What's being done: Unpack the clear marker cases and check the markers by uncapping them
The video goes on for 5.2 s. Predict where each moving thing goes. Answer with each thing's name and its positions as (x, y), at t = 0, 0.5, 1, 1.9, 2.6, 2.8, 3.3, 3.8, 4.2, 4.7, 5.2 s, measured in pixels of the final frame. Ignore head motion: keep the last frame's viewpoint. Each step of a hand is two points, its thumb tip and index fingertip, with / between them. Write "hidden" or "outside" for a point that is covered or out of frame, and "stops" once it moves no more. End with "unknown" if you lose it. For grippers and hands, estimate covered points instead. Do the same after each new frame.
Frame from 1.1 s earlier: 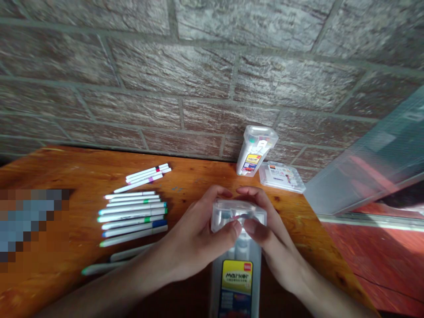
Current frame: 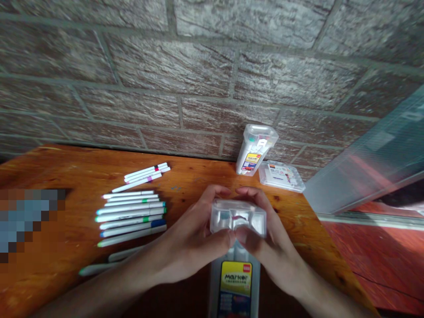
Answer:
left hand: (250, 230)/(242, 204) (246, 221)/(237, 201) (242, 235)/(245, 209) (248, 242)/(242, 203) (247, 242)/(239, 203) (245, 242)/(238, 201) (245, 246)/(237, 199) (242, 233)/(235, 196) (245, 218)/(244, 203) (244, 219)/(240, 207) (235, 209)/(233, 197)
right hand: (234, 227)/(238, 195) (239, 224)/(237, 195) (235, 226)/(237, 194) (233, 230)/(236, 193) (229, 242)/(234, 191) (234, 243)/(236, 190) (229, 245)/(235, 191) (237, 236)/(235, 191) (240, 219)/(235, 197) (238, 217)/(236, 196) (227, 224)/(234, 195)

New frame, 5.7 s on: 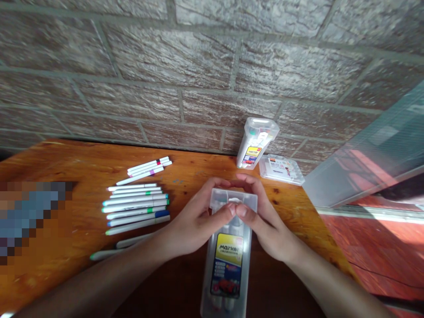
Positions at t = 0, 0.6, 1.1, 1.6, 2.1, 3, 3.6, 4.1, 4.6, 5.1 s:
clear plastic marker case with yellow label: (229, 249) (233, 249) (239, 252) (239, 253) (232, 250) (230, 250) (220, 228) (222, 206) (231, 184) (226, 179)
left hand: (240, 203)/(234, 190) (231, 194)/(233, 189) (233, 197)/(237, 191) (234, 197)/(235, 191) (228, 193)/(231, 190) (229, 193)/(231, 189) (207, 175)/(209, 175) (207, 171)/(211, 168) (226, 194)/(228, 185) (221, 190)/(224, 179)
right hand: (235, 205)/(236, 178) (232, 209)/(237, 184) (237, 197)/(235, 189) (239, 195)/(235, 190) (228, 212)/(235, 186) (243, 209)/(233, 184) (239, 203)/(228, 188) (223, 213)/(213, 205) (238, 195)/(227, 184) (232, 201)/(225, 185)

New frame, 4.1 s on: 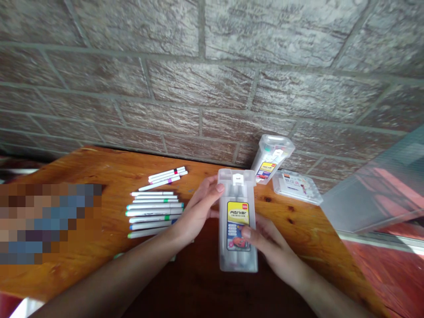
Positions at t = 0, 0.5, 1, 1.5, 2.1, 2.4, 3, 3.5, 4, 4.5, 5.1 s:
clear plastic marker case with yellow label: (238, 220) (246, 198) (241, 192) stops
left hand: (224, 184)/(227, 181) (242, 208)/(243, 199) (236, 203)/(238, 192) stops
right hand: (240, 227)/(228, 218) (254, 211)/(243, 198) (247, 215)/(239, 198) stops

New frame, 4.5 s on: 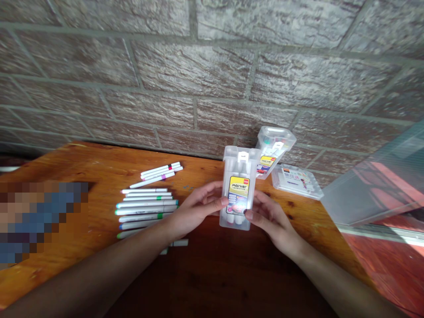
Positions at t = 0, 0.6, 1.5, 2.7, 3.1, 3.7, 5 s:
left hand: (232, 202)/(236, 189) (232, 202)/(236, 189) (231, 201)/(235, 188) (236, 204)/(232, 189) (238, 212)/(232, 192) (231, 199)/(239, 185) (236, 217)/(231, 181)

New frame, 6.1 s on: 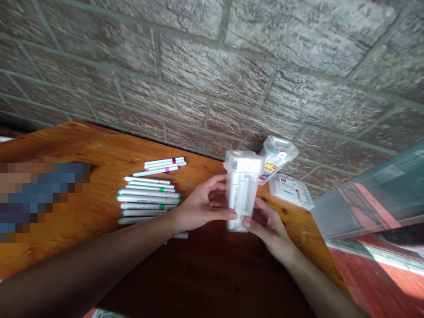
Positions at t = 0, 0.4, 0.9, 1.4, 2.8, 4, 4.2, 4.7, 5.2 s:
left hand: (238, 218)/(236, 182) (238, 215)/(235, 181) (235, 196)/(235, 179) (236, 198)/(239, 185) (239, 209)/(236, 181) (234, 199)/(234, 175) (234, 194)/(239, 179) (236, 203)/(242, 189) (237, 212)/(235, 188)
right hand: (244, 221)/(239, 197) (244, 221)/(239, 198) (248, 215)/(245, 196) (251, 211)/(242, 198) (244, 218)/(239, 195) (247, 212)/(245, 193) (252, 211)/(243, 193) (250, 211)/(242, 197) (238, 232)/(237, 198)

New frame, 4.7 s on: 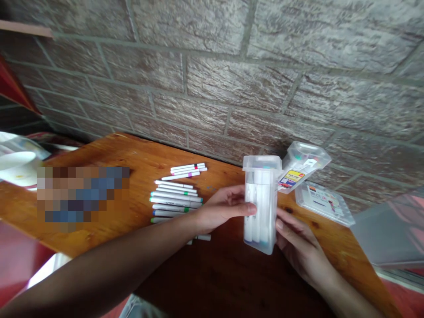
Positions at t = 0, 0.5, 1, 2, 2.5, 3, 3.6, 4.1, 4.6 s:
left hand: (262, 212)/(266, 197) (262, 221)/(258, 196) (263, 219)/(263, 191) (262, 221)/(261, 192) (259, 209)/(260, 189) (258, 202)/(260, 192) (261, 206)/(262, 188) (262, 211)/(258, 196) (263, 217)/(260, 193)
right hand: (275, 221)/(266, 206) (263, 242)/(261, 206) (270, 238)/(263, 207) (270, 238)/(262, 204) (273, 235)/(262, 203) (276, 228)/(262, 205) (276, 224)/(263, 205) (271, 235)/(261, 208) (270, 231)/(263, 209)

